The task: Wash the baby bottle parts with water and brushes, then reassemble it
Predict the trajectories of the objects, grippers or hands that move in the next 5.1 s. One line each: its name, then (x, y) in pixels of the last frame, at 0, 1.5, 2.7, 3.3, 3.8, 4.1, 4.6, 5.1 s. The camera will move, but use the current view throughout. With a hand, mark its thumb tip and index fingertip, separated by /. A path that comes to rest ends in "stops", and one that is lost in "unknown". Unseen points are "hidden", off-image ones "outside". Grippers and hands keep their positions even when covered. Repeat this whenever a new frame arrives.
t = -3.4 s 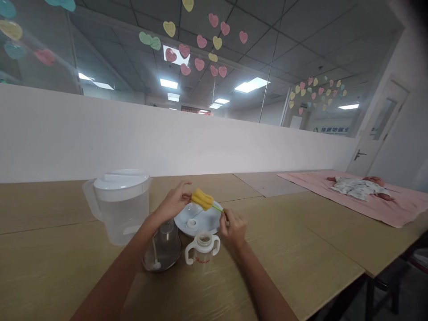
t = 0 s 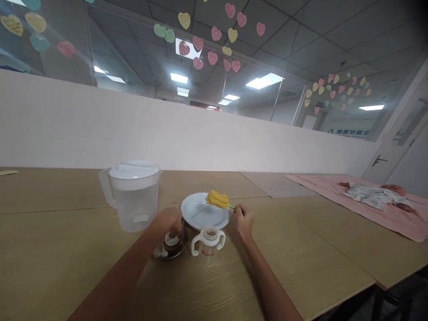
yellow sponge brush with green handle: hidden (228, 201) (245, 199) (242, 209) (233, 207) stops
baby bottle with white handles: (208, 244) (192, 196) (204, 198) (220, 253) (216, 253) stops
weighted straw with disc: (164, 251) (164, 251) (164, 251) (164, 251) (164, 251) (169, 226) (177, 187) (196, 186)
thin wire straw brush: (200, 212) (200, 212) (200, 212) (200, 212) (200, 212) (193, 216) (207, 155) (239, 145)
left hand: (180, 237)/(178, 232) (196, 201)/(202, 189) (212, 197)/(202, 174) (226, 265)/(232, 234) unknown

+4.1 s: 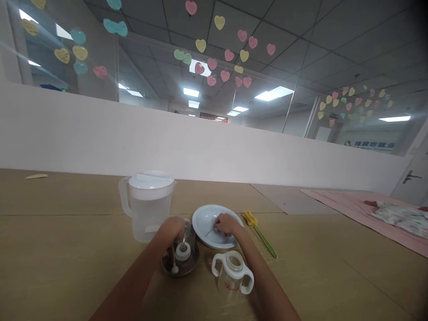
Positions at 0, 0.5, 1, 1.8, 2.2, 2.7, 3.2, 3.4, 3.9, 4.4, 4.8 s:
weighted straw with disc: (185, 236) (194, 199) (213, 198) (222, 193) (222, 202) (228, 205) (228, 205) (228, 201) (225, 191) (226, 194) (224, 207)
thin wire straw brush: (211, 230) (240, 174) (269, 165) (261, 177) (257, 176) (254, 179) (253, 191) (241, 193) (238, 189) (235, 186) (239, 177)
right hand: (218, 227)/(216, 231) (237, 185)/(239, 178) (238, 178)/(239, 174) (238, 186)/(234, 185) (238, 185)/(233, 185) (237, 192)/(230, 193) (258, 171)/(249, 192) (237, 175)/(233, 196) (230, 180)/(223, 184) (240, 175)/(240, 184) (235, 180)/(229, 187)

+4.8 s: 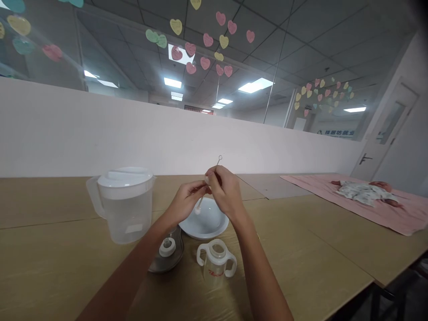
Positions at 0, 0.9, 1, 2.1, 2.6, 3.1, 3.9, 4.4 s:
white collar ring with nipple: (167, 246) (167, 246) (167, 246) (167, 246) (167, 246) (191, 203) (209, 191) (230, 208)
weighted straw with disc: (201, 200) (199, 221) (201, 224) (219, 233) (219, 239) (217, 249) stops
thin wire straw brush: (215, 168) (225, 189) (220, 191) hidden (208, 214) stops
left hand: (210, 186)/(214, 192) (198, 221)/(200, 226) (199, 225)/(202, 229) (221, 221)/(224, 229) (171, 238)/(175, 234) (184, 205)/(186, 208) (201, 204)/(199, 210) (220, 229)/(223, 203)
right hand: (213, 171)/(208, 179) (233, 182)/(230, 183) (228, 185)/(225, 188) (214, 215)/(210, 204) (210, 236)/(206, 214) (188, 221)/(186, 195) (200, 189)/(200, 189) (226, 194)/(225, 198)

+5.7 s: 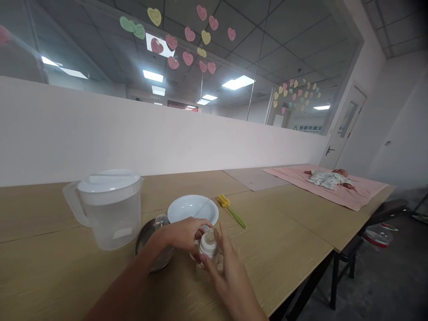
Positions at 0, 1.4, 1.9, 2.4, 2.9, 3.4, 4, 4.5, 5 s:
yellow sponge brush with green handle: (231, 210) (231, 210) (231, 210) (231, 210) (231, 210) (231, 210) (230, 209) (229, 248) (228, 251)
baby bottle with white handles: (206, 253) (195, 248) (193, 246) (194, 247) (195, 244) (196, 243) (192, 235) (187, 230) (187, 233)
clear dome bottle cap: (161, 223) (161, 223) (161, 223) (175, 223) (200, 224) (199, 226) (194, 213) (189, 209) (191, 213)
white collar ring with nipple: (209, 241) (199, 232) (196, 233) (197, 236) (197, 235) (198, 235) (191, 223) (185, 217) (185, 221)
left hand: (200, 261)/(215, 231) (192, 257)/(191, 246) (162, 224)/(164, 219) unknown
right hand: (209, 254)/(218, 223) (194, 236)/(198, 232) (188, 247)/(201, 219) (186, 248)/(205, 215) (187, 244)/(199, 228) (189, 252)/(208, 217) (240, 217)/(236, 214) (251, 250)/(240, 254) unknown

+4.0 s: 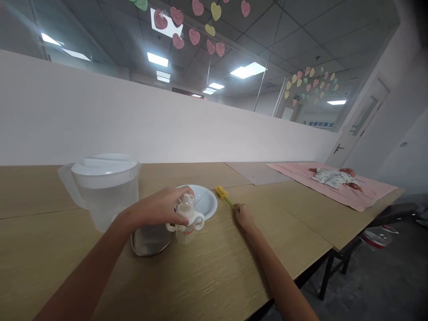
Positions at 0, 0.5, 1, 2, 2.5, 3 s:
yellow sponge brush with green handle: (228, 201) (223, 240) (222, 242) (221, 247) (200, 241) (221, 234)
baby bottle with white handles: (185, 226) (179, 220) (178, 223) (172, 219) (169, 221) (167, 223)
clear dome bottle cap: (186, 203) (180, 199) (180, 203) (173, 197) (172, 199) (170, 200)
white collar ring with nipple: (186, 213) (179, 207) (179, 211) (172, 207) (171, 207) (169, 208)
left hand: (187, 221)/(193, 204) (182, 215)/(189, 194) (181, 219)/(188, 197) (177, 216)/(182, 194) (175, 217)/(181, 195) (174, 219)/(181, 196)
right hand: (238, 209)/(234, 206) (246, 243)/(235, 245) unknown

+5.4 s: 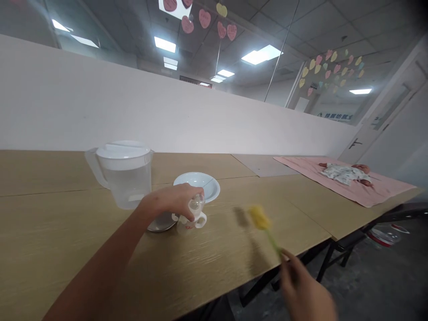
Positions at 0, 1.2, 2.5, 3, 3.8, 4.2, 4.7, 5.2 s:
white collar ring with nipple: (195, 209) (196, 203) (193, 201) (191, 205) (193, 201) (194, 195) (208, 159) (214, 154)
left hand: (195, 221)/(200, 206) (194, 216)/(200, 199) (193, 218)/(195, 208) (186, 221)/(189, 206) (186, 222)/(197, 205) (187, 223)/(194, 207) (199, 169)/(201, 177) (200, 175)/(202, 176)

